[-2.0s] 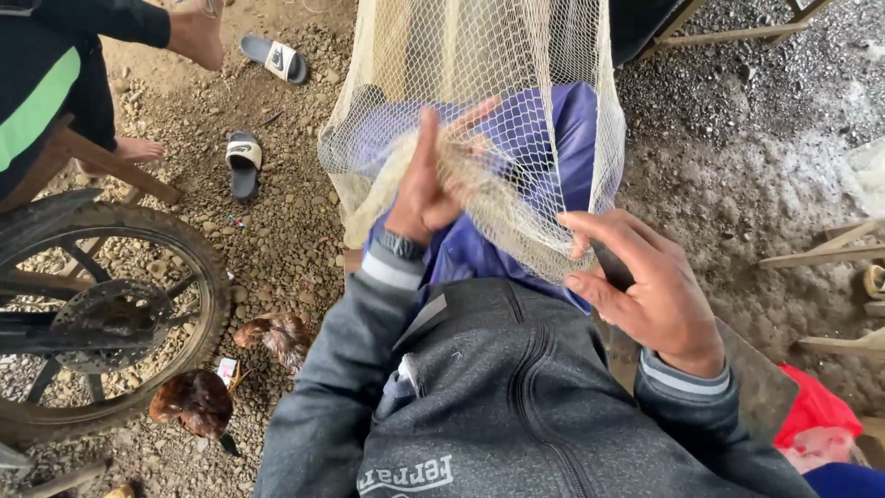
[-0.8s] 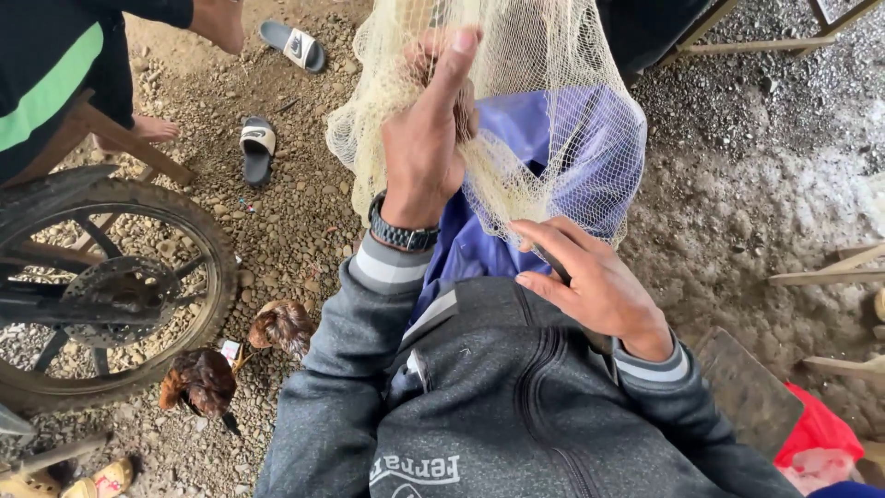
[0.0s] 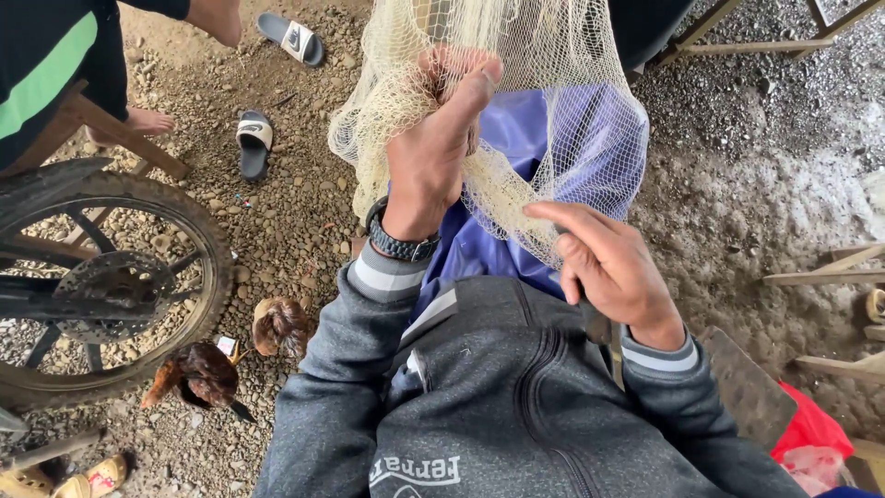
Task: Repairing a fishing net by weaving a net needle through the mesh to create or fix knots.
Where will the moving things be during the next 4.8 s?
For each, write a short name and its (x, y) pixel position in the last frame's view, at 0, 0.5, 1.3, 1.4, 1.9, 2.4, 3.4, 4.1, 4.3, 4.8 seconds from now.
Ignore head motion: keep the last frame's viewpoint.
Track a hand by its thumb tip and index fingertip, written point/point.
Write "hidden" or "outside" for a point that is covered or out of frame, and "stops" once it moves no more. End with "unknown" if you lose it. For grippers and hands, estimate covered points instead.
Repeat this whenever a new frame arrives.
knife with black-wrapped wooden handle: (595, 311) (603, 215) (576, 172) (576, 171) (572, 170) (569, 168) (563, 162) (550, 145) (551, 148) (559, 154)
left hand: (483, 86)/(495, 65) (462, 120)/(489, 73) (477, 121)/(499, 72) (479, 122)/(498, 73) (471, 122)/(493, 72) (469, 124)/(489, 79) (488, 93)/(492, 64) (468, 114)/(489, 78) (480, 100)/(487, 71) (499, 73)/(487, 78)
right hand: (563, 241)/(530, 214) (584, 119)/(564, 82) (518, 68)/(511, 56) (518, 70)/(510, 55) (513, 71)/(509, 57) (511, 69)/(507, 59) (532, 64)/(523, 67) (507, 56)/(514, 69) (511, 59)/(517, 72) (564, 37)/(511, 52)

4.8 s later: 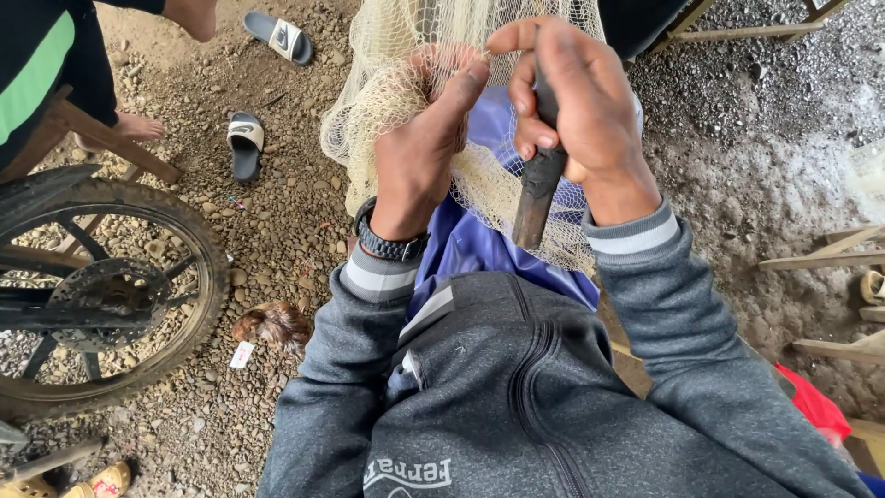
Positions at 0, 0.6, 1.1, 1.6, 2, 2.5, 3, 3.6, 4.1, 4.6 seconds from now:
knife with black-wrapped wooden handle: (546, 149) (577, 138) (531, 47) (519, 43) (512, 46) (540, 102) (572, 164) (557, 180) (557, 178) (550, 165)
left hand: (484, 68)/(473, 73) (456, 119)/(483, 83) (450, 120)/(497, 94) (463, 114)/(498, 89) (444, 128)/(495, 92) (405, 145)/(494, 88) (408, 131)/(492, 84) (434, 133)/(492, 89) (452, 127)/(490, 86) (482, 98)/(476, 64)
right hand: (546, 29)/(495, 46) (615, 52)/(603, 95) (526, 66)/(531, 66) (521, 56)/(525, 74) (516, 55)/(522, 79) (555, 63)/(535, 107) (531, 89)/(510, 42) (509, 93)/(495, 64) (506, 89)/(495, 63) (532, 73)/(520, 40)

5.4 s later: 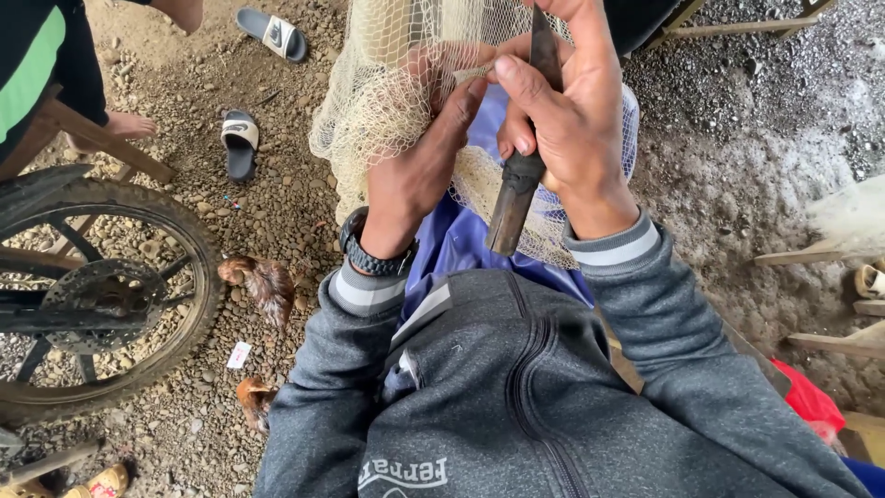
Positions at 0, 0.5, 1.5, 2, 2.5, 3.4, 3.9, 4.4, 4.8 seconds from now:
knife with black-wrapped wooden handle: (528, 145) (525, 141) (513, 136) (527, 143) (557, 175) (558, 169) (558, 168) (549, 159) (544, 160)
left hand: (468, 125)/(469, 80) (462, 127)/(468, 76) (446, 123)/(450, 65) (468, 76)/(442, 126) (421, 147)/(464, 80) (430, 131)/(479, 90) (431, 131)/(474, 91) (464, 95)/(461, 78) (465, 126)/(473, 98)
right hand: (499, 57)/outside (483, 66)/outside (483, 62)/(514, 4) (484, 78)/outside (494, 88)/(475, 64) (487, 91)/(475, 67) (486, 90)/(473, 72) (513, 66)/(500, 32) (494, 73)/(474, 75)

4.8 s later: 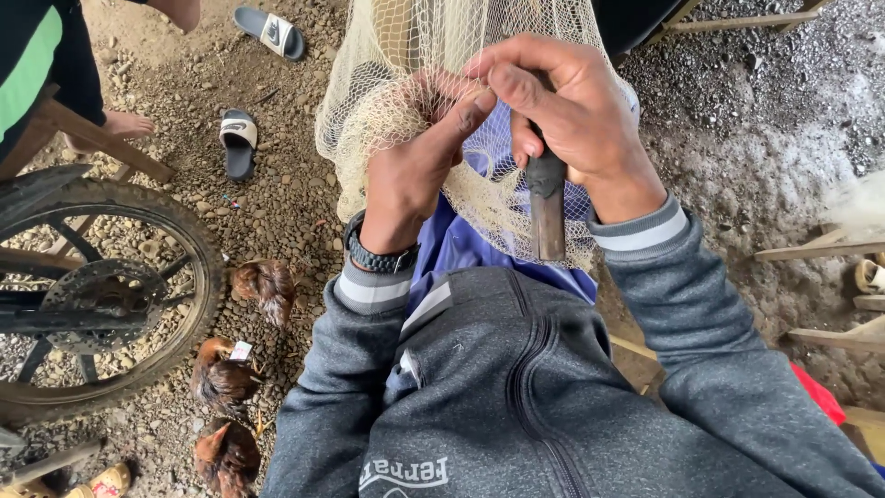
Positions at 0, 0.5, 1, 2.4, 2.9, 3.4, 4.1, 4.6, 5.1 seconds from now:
knife with black-wrapped wooden handle: (545, 162) (548, 165) (546, 173) (565, 191) (564, 189) (562, 186) (571, 167) (531, 164) (551, 168)
left hand: (465, 127)/(474, 99) (476, 141)/(487, 113) (454, 100)/(458, 139) (463, 125)/(476, 101) (440, 159)/(484, 117) (462, 148)/(475, 107) (457, 148)/(482, 113) (453, 151)/(482, 117) (476, 118)/(491, 131)
right hand: (494, 75)/(475, 77) (484, 91)/(491, 99) (491, 108)/(500, 117) (503, 113)/(482, 92) (492, 114)/(479, 95) (486, 108)/(478, 96) (524, 86)/(510, 63) (477, 100)/(474, 103) (488, 107)/(494, 117)

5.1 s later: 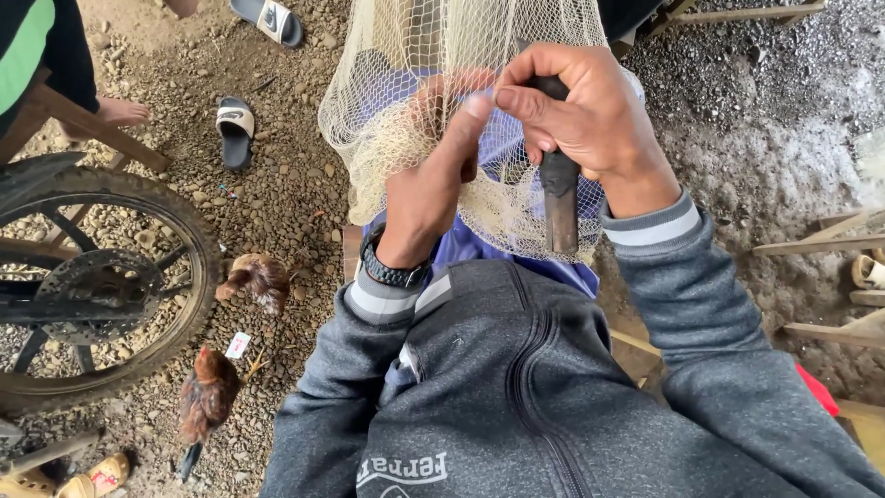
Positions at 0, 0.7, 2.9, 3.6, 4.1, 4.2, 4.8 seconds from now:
knife with black-wrapped wooden handle: (557, 160) (556, 174) (555, 193) (552, 190) (568, 171) (571, 174) (540, 173)
left hand: (481, 108)/(495, 121) (483, 105)/(460, 156) (425, 167)/(484, 111) (430, 144)/(486, 113) (469, 124)/(473, 101) (459, 142)/(473, 103) (462, 149)/(479, 114)
right hand: (494, 96)/(500, 106) (502, 109)/(506, 113) (491, 116)/(480, 97) (490, 117)/(480, 99) (517, 101)/(501, 88) (529, 99)/(515, 83) (488, 100)/(476, 100)

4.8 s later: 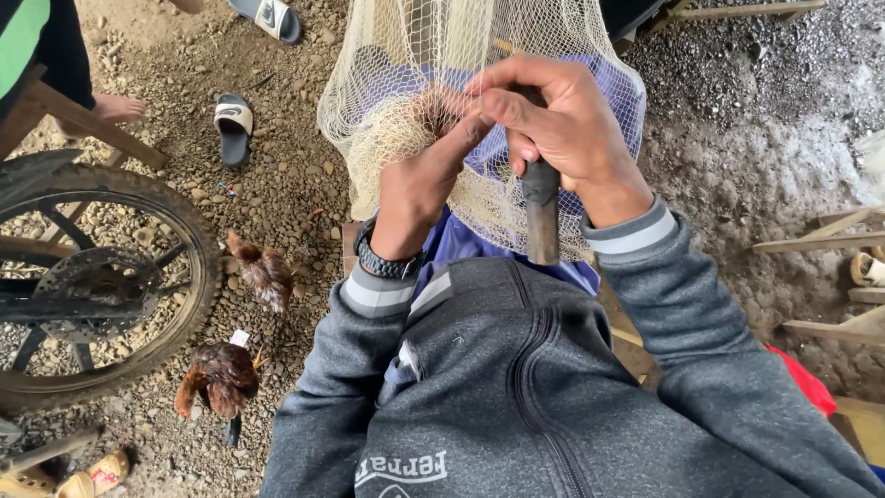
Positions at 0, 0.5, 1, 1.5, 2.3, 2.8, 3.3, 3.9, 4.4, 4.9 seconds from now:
knife with black-wrapped wooden handle: (539, 172) (534, 168) (531, 183) (555, 197) (548, 202) (549, 200) (550, 181) (530, 182) stops
left hand: (461, 147)/(478, 111) (473, 117)/(470, 160) (472, 110)/(479, 107) (471, 124)/(471, 133) (451, 162)/(470, 124) (451, 163)/(467, 124) (460, 125)/(465, 141) (456, 164)/(467, 128) (454, 128)/(460, 118) (435, 145)/(451, 119)
right hand: (487, 97)/(475, 97) (482, 103)/(487, 107) (486, 120)/(490, 126) (528, 114)/(514, 73) (482, 132)/(475, 114) (481, 130)/(476, 115) (495, 117)/(485, 106) (479, 117)/(469, 114) (474, 118)/(481, 125) (474, 122)/(482, 131)

